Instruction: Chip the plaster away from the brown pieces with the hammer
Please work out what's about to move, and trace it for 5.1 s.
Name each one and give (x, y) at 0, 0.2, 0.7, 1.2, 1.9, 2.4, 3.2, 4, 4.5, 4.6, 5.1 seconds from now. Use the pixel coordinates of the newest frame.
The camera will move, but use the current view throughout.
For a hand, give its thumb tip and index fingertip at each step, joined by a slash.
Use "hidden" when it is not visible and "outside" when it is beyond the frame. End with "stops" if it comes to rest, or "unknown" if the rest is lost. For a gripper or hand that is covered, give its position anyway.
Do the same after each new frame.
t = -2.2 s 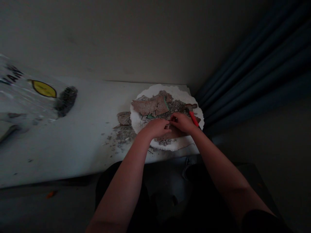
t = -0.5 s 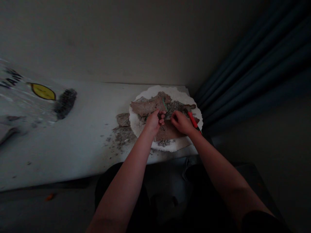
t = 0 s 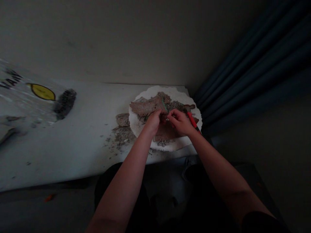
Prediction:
left hand: (161, 109)/(164, 113) (165, 111)/(166, 116) (161, 109)/(165, 113) (162, 109)/(164, 115) (162, 111)/(163, 107) (158, 107)/(158, 112) (150, 107)/(153, 110) (136, 101)/(144, 107) (148, 111)/(156, 114) (151, 113)/(158, 115) (130, 101)/(137, 106)
right hand: (168, 116)/(170, 118) (167, 114)/(170, 118) (166, 112)/(168, 115) (167, 114)/(169, 114) (164, 133)/(164, 131) (164, 133)/(164, 131) (168, 127)/(168, 127) (159, 138)/(160, 139) (162, 120)/(164, 122) (166, 115)/(167, 117) (168, 124)/(167, 123)

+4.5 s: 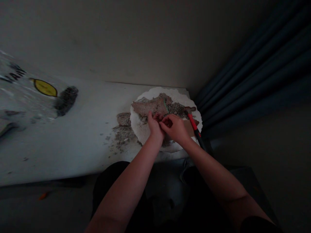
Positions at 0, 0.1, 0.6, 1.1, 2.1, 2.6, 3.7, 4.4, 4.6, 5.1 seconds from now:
left hand: (150, 111)/(158, 114) (152, 113)/(159, 115) (133, 100)/(139, 105) (139, 101)/(142, 105) (165, 126)/(166, 125) (164, 128)/(166, 124) (164, 112)/(168, 116) (133, 120)/(132, 122) (133, 138)/(131, 139) (137, 138)/(135, 138)
right hand: (164, 121)/(165, 122) (168, 116)/(169, 118) (169, 125)/(168, 124) (169, 122)/(169, 122) (170, 122)/(170, 121) (173, 124)/(174, 124) (168, 120)/(169, 120) (185, 122)/(185, 123) (188, 121)/(188, 123) (199, 125)/(199, 127)

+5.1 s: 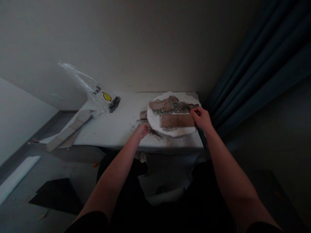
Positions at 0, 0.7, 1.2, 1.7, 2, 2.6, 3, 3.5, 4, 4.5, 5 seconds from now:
hammer with red and black handle: (199, 127) (199, 127) (199, 127) (196, 121) (196, 122) (197, 122) (197, 122) (197, 122) (197, 122) (198, 119) (190, 119)
small metal nail: hidden hidden hidden (174, 128) (173, 122) (170, 112) (171, 111) (171, 111) (171, 112) hidden hidden
left hand: (150, 125)/(148, 125) (159, 141)/(159, 142) (158, 142)/(158, 143) (175, 130)/(177, 128) (175, 116)/(175, 116) (172, 113)/(171, 114) stops
right hand: (191, 112)/(192, 115) (190, 120)/(191, 121) (192, 121)/(194, 121) (194, 127)/(198, 125) (195, 125)/(199, 124) (195, 125)/(199, 124) (195, 126)/(199, 124) (196, 128)/(200, 126) (196, 128)/(200, 126) (196, 124)/(199, 121) (189, 123)/(190, 112)

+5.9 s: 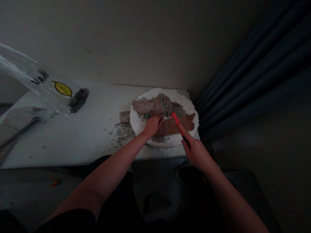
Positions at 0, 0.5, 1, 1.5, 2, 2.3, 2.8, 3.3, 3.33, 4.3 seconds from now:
hammer with red and black handle: (182, 131) (180, 133) (183, 129) (180, 132) (176, 134) (177, 134) (179, 133) (191, 130) stops
left hand: (164, 120)/(164, 121) (164, 120)/(163, 121) (164, 120)/(164, 121) (164, 121)/(163, 122) (159, 121)/(161, 117) (156, 120)/(160, 116) (157, 120)/(161, 116) (126, 117)/(125, 115) (126, 122)/(127, 121) (130, 134)/(129, 133)
right hand: (183, 142)/(181, 125) (183, 142)/(180, 125) (183, 141)/(180, 124) (181, 143)/(178, 126) (180, 145)/(177, 128) (180, 145)/(178, 128) (180, 144)/(177, 128) (189, 135)/(189, 120) stops

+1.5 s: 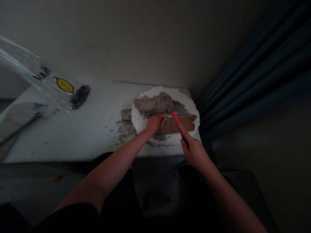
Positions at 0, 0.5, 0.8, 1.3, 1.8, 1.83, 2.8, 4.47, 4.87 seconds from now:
hammer with red and black handle: (181, 130) (177, 132) (178, 133) (180, 132) (192, 129) stops
left hand: (165, 119)/(164, 120) (160, 120)/(162, 116) (157, 118)/(161, 115) (158, 118)/(162, 115) (127, 116)/(127, 114) (128, 120)/(128, 119) (131, 132)/(130, 131) (165, 117)/(165, 116) (166, 118)/(166, 115)
right hand: (182, 141)/(179, 124) (180, 143)/(178, 126) (181, 143)/(179, 127) (180, 142)/(178, 127) (190, 134)/(190, 119) stops

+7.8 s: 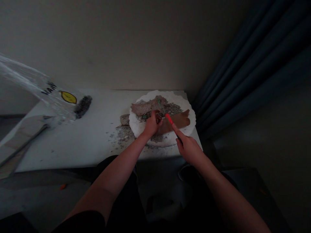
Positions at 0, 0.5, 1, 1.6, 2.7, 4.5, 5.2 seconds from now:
hammer with red and black handle: (176, 131) (176, 131) (179, 128) (177, 129) (180, 131) hidden (185, 128)
left hand: (162, 121)/(160, 112) (162, 121)/(160, 112) (163, 121)/(161, 111) (163, 121)/(160, 112) (141, 114)/(140, 105) (164, 118)/(164, 119) (165, 119)/(165, 119)

